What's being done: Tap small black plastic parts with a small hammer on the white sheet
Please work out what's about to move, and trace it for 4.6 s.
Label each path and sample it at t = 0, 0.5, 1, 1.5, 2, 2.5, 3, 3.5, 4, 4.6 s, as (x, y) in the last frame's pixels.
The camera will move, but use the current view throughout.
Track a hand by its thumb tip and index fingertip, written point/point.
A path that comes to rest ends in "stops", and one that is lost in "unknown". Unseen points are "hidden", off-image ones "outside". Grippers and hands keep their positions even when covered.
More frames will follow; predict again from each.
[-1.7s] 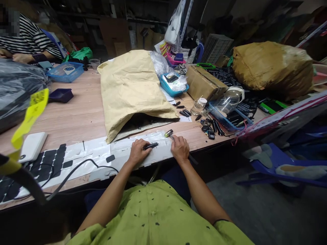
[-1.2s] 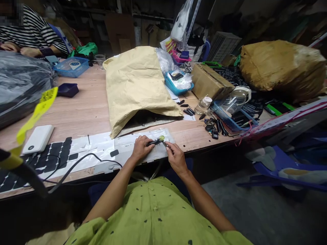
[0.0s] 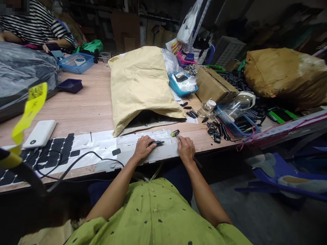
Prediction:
small hammer with yellow-green tip: (177, 136) (176, 136) (176, 136) (174, 136) (174, 136) (175, 136) (164, 143) (161, 145) (176, 135) (176, 135)
small black plastic part: (157, 143) (158, 153) hidden hidden hidden hidden hidden hidden hidden hidden
left hand: (154, 143)/(156, 143) (154, 151)/(156, 152) (151, 147)/(152, 142) (145, 122)/(144, 122) (147, 141)/(147, 140) (153, 144)/(154, 142) (153, 145)/(154, 142) (154, 145)/(155, 143) (153, 143)/(155, 143) (147, 172)/(151, 169)
right hand: (180, 141)/(177, 136) (179, 141)/(176, 136) (178, 141)/(176, 136) (177, 141)/(175, 136) (176, 141)/(175, 135) (177, 140)/(175, 135) (167, 148)/(162, 142) (163, 149)/(158, 144) (179, 140)/(177, 135) (178, 140)/(176, 134)

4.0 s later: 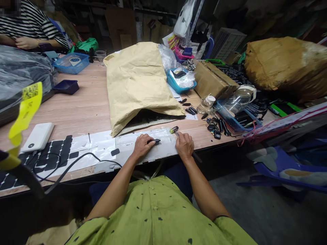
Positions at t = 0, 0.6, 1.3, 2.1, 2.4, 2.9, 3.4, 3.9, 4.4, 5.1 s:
small hammer with yellow-green tip: (176, 133) (176, 133) (175, 133) (175, 132) (171, 137) (163, 141) (167, 137) (175, 133) stops
left hand: (153, 141)/(155, 141) (148, 171)/(152, 168) (129, 125)/(129, 124) (152, 142)/(152, 140) (153, 143)/(153, 141) (152, 143)/(154, 141) (154, 143)/(155, 141) (153, 140)/(154, 142) (148, 172)/(152, 168) (139, 117)/(135, 118)
right hand: (179, 138)/(177, 133) (178, 137)/(176, 132) (177, 138)/(176, 132) (178, 137)/(175, 132) (174, 141)/(169, 135) (165, 145)/(160, 140) (169, 140)/(165, 136) (177, 137)/(175, 132) stops

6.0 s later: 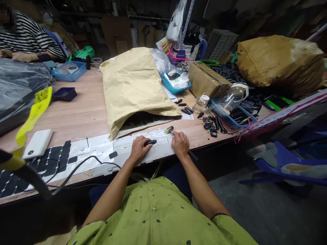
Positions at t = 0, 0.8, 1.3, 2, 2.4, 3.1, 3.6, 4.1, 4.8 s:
small hammer with yellow-green tip: (172, 133) (161, 142) (165, 137) (173, 133) (173, 133) (172, 133) (172, 134) (167, 138) (157, 145)
left hand: (150, 144)/(151, 141) (151, 145)/(152, 142) (152, 144)/(153, 142) (151, 144)/(152, 147) (148, 175)/(151, 170) (136, 122)/(133, 123) (148, 145)/(149, 143) (150, 145)/(152, 143) (151, 145)/(153, 143)
right hand: (174, 137)/(172, 132) (164, 146)/(158, 141) (168, 141)/(163, 137) (176, 138)/(174, 133) (176, 138)/(173, 133) (175, 138)/(172, 133) (175, 138)/(172, 133) (171, 142)/(165, 138) (161, 148)/(155, 143)

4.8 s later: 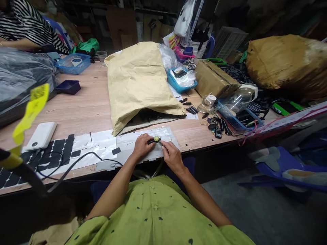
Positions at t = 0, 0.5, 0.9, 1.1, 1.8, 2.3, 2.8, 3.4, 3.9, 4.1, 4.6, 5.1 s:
small hammer with yellow-green tip: (160, 143) (179, 132) (178, 132) (178, 132) (177, 131) (176, 132) (177, 131) (167, 138) (163, 141) (163, 143) (177, 132) (176, 132)
small black plastic part: (153, 141) (156, 140) (156, 142) (153, 163) hidden hidden hidden hidden hidden hidden hidden hidden
small black plastic part: hidden hidden hidden hidden hidden (130, 126) (154, 140) (155, 140) (154, 140) (154, 140) (156, 139) (156, 157)
left hand: (153, 142)/(156, 140) (154, 141)/(155, 140) (153, 142)/(155, 143) (152, 164)/(153, 162) (131, 120)/(126, 123) (131, 129)/(130, 127) (152, 141)/(153, 138) (155, 141)/(155, 139) (155, 141)/(156, 139) (155, 141)/(156, 139) (155, 140)/(156, 140) (155, 159)/(156, 156)
right hand: (164, 147)/(158, 141) (182, 136)/(178, 131) (180, 136)/(178, 131) (180, 136)/(178, 131) (179, 136)/(177, 131) (179, 136)/(177, 131) (179, 136)/(177, 131) (170, 143)/(165, 139) (166, 145)/(160, 141) (165, 145)/(160, 142) (180, 136)/(177, 131) (178, 135)/(176, 131)

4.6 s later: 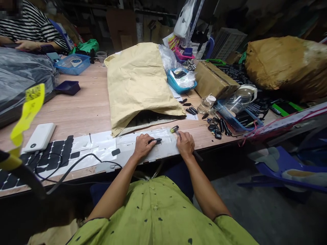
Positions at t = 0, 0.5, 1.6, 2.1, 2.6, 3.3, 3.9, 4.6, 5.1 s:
small hammer with yellow-green tip: (177, 133) (175, 132) (175, 133) (175, 132) (165, 140) (166, 137) (176, 133) stops
small black plastic part: (156, 140) (155, 158) hidden hidden hidden hidden hidden hidden hidden
small black plastic part: hidden hidden (136, 126) (153, 140) (153, 140) (154, 141) (154, 152) hidden hidden
left hand: (155, 141)/(156, 141) (155, 160)/(156, 157) (137, 127)/(136, 126) (152, 142)/(154, 140) (153, 143)/(155, 140) (154, 143)/(156, 140) (153, 155)/(156, 152) (146, 131)/(146, 131) (139, 125)/(137, 125)
right hand: (180, 137)/(177, 132) (178, 136)/(176, 131) (177, 136)/(175, 132) (177, 137)/(175, 132) (166, 144)/(162, 140) (168, 141)/(163, 137) (179, 137)/(177, 132) stops

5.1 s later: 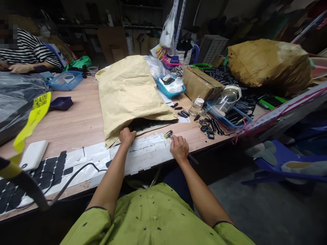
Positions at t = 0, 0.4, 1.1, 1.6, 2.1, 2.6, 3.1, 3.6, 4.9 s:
small hammer with yellow-green tip: (171, 137) (171, 137) (171, 138) (162, 148) (162, 147) (163, 147) (161, 147) (160, 146) (175, 139)
small black plastic part: hidden (142, 138) (153, 146) (152, 147) (153, 148) (154, 148) (154, 148) (154, 148) (151, 146)
left hand: (134, 133)/(133, 133) (142, 143)/(140, 142) (149, 149)/(152, 146) (150, 151)/(152, 147) (152, 151)/(153, 148) (150, 152)/(151, 143) (151, 152)/(151, 139) (151, 152)/(150, 137) (148, 143)/(150, 145)
right hand: (173, 141)/(171, 136) (173, 141)/(171, 136) (174, 141)/(170, 136) (165, 152)/(160, 147) (164, 151)/(159, 147) (165, 151)/(159, 146) (164, 151)/(157, 146) (162, 150)/(156, 145) (177, 143)/(174, 137)

